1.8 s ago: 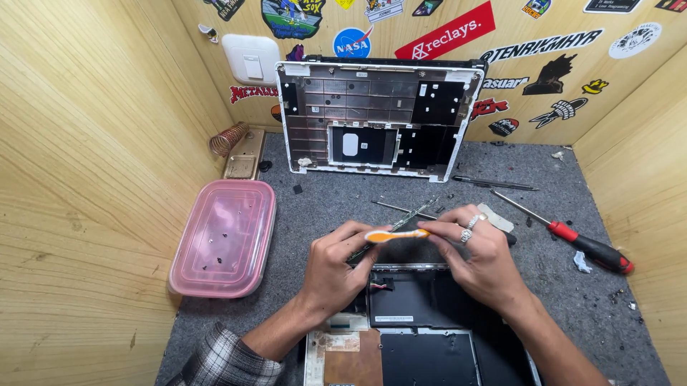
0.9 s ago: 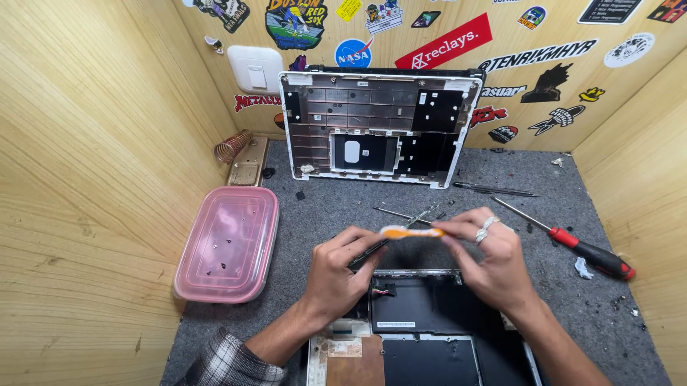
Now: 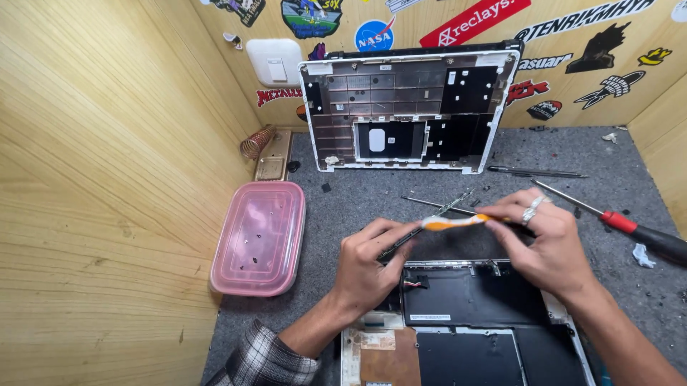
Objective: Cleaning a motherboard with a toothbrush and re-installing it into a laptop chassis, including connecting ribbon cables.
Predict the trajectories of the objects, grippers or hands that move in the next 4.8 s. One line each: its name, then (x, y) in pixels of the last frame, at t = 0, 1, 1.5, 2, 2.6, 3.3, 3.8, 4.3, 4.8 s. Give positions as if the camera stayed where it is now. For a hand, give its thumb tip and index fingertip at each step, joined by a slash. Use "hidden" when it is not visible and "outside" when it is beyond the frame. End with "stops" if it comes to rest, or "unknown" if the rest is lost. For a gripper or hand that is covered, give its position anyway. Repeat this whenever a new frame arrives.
orange and white toothbrush: (464, 222) (440, 230) (474, 210) (462, 217) (480, 202) (477, 193) (519, 185) (491, 178) (461, 202)
green motherboard with copper plate: (421, 228) (424, 225) (421, 226) (417, 225) (419, 217) (429, 221) (435, 215) (417, 227) (413, 222)
left hand: (412, 243)/(419, 220) (414, 239)/(420, 236) (415, 241)/(420, 219) (409, 239)/(416, 217) (399, 223)/(402, 214) (397, 220)/(403, 212) (400, 224)/(400, 209) (405, 225)/(384, 200) (403, 230)/(383, 200)
right hand: (486, 222)/(479, 213) (469, 223)/(461, 217) (492, 217)/(485, 208) (489, 219)/(484, 207) (509, 201)/(506, 188) (508, 197)/(507, 186) (502, 206)/(498, 207) (493, 214)/(485, 187) (498, 207)/(485, 190)

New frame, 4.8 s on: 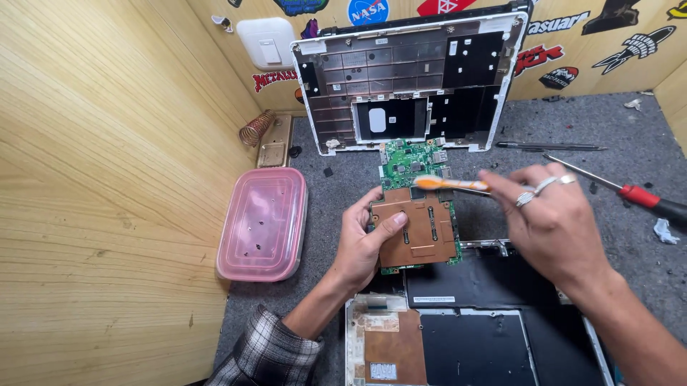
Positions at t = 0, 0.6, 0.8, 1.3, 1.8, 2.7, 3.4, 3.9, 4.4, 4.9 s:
orange and white toothbrush: (464, 184) (486, 180) (500, 170) (487, 177) (480, 184) (472, 206) (479, 203) (483, 191) (461, 230) (493, 191)
green motherboard with copper plate: (414, 207) (423, 220) (419, 220) (413, 205) (411, 214) (410, 227) (415, 234) (411, 230) (411, 225) (402, 216)
left hand: (403, 215)/(384, 186) (410, 226)/(408, 201) (408, 219)/(392, 191) (408, 216)/(397, 187) (395, 211)/(388, 189) (401, 207)/(413, 197) (406, 212)/(417, 192) (401, 204)/(414, 189) (399, 203)/(411, 188) (389, 197)/(395, 178)
right hand: (502, 188)/(488, 171) (516, 182)/(516, 170) (523, 177)/(519, 171) (514, 179)/(511, 168) (503, 197)/(493, 189) (500, 201)/(491, 188) (509, 196)/(498, 182) (503, 195)/(494, 183) (490, 216)/(476, 203) (507, 199)/(498, 190)

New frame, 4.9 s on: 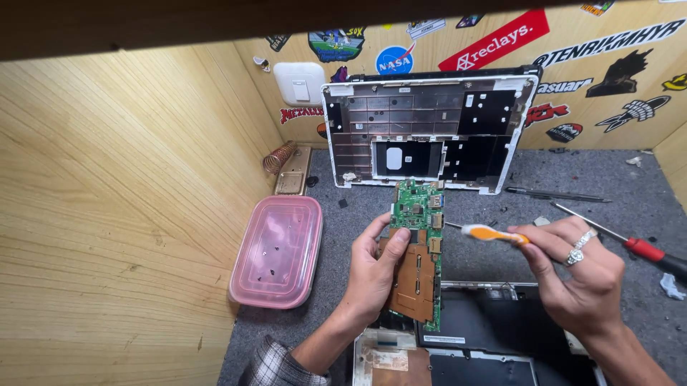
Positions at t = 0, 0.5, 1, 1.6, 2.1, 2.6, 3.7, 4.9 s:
orange and white toothbrush: (505, 236) (475, 250) (472, 260) (478, 253) (477, 251) (471, 273) (486, 247) (467, 255)
green motherboard with copper plate: (415, 253) (409, 240) (416, 244) (389, 230) (391, 222) (396, 230) (401, 239) (414, 247)
left hand: (405, 234)/(410, 216) (394, 228)/(389, 207) (396, 232)/(394, 210) (374, 223)/(368, 212) (373, 227)/(334, 206) (373, 227)/(335, 214) (381, 228)/(379, 218) (404, 240)/(404, 216)
right hand: (518, 245)/(509, 235) (497, 255)/(494, 242) (498, 255)/(495, 246) (500, 252)/(496, 244) (502, 251)/(499, 241) (491, 265)/(488, 256) (510, 254)/(505, 242) (494, 260)/(494, 251)

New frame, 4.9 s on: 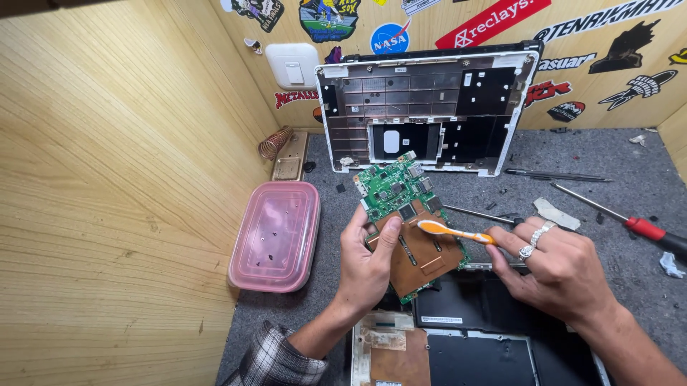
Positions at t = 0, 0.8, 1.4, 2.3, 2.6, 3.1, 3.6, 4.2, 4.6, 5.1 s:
orange and white toothbrush: (466, 235) (498, 207) (496, 213) (508, 222) (506, 213) (497, 214) (470, 238) (475, 236) (468, 240) (495, 222)
green motherboard with copper plate: (411, 227) (442, 263) (452, 277) (453, 283) (443, 266) (431, 253) (437, 258) (439, 262) stops
left hand: (401, 220)/(401, 196) (438, 257)/(445, 224) (445, 271)/(458, 241) (444, 278)/(460, 245) (435, 262)/(444, 229) (425, 250)/(432, 224) (430, 254)/(436, 228) (433, 261)/(441, 232) stops
right hand: (493, 239)/(493, 230) (521, 214)/(517, 189) (521, 214)/(515, 200) (534, 221)/(527, 209) (533, 214)/(528, 204) (525, 213)/(523, 204) (506, 229)/(503, 212) (506, 230)/(504, 214) (505, 231)/(501, 215) (519, 219)/(515, 208)

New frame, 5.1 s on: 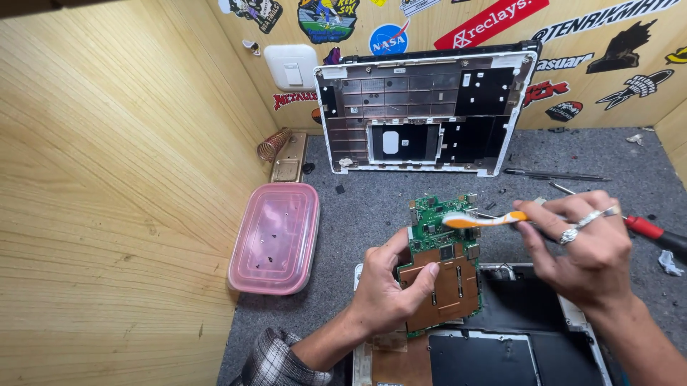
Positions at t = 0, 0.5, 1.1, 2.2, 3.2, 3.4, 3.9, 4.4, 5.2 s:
orange and white toothbrush: (495, 222) (488, 227) (498, 210) (483, 217) (487, 215) (474, 225) (475, 226) (496, 209) (497, 210)
green motherboard with copper plate: (441, 265) (436, 255) (430, 252) (446, 262) (448, 261) (437, 253) (435, 253) (432, 250) (431, 248)
left hand: (436, 263)/(441, 230) (424, 246)/(433, 229) (421, 246)/(427, 228) (437, 257)/(443, 235) (437, 254)/(439, 219) (430, 246)/(431, 218) (424, 244)/(425, 217) stops
right hand: (518, 219)/(514, 208) (516, 221)/(515, 214) (521, 213)/(520, 205) (505, 222)/(504, 214) (510, 221)/(510, 213) (504, 224)/(506, 215) (503, 226)/(504, 215) (518, 215)/(517, 209) (517, 216)/(517, 207)

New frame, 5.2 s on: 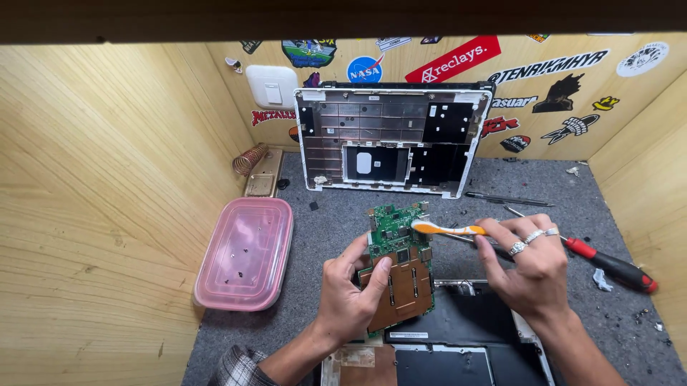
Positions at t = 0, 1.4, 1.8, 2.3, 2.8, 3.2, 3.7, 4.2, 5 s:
orange and white toothbrush: (457, 231) (453, 235) (442, 242) (439, 247) (457, 232) (452, 239) (456, 235) (466, 223) (440, 246)
right hand: (475, 237)/(474, 228) (472, 239)/(471, 229) (463, 245)/(463, 235) (462, 246)/(462, 235) (476, 233)/(474, 226) (471, 239)/(469, 229) (478, 234)/(474, 225) (484, 227)/(481, 220) (466, 242)/(463, 230)

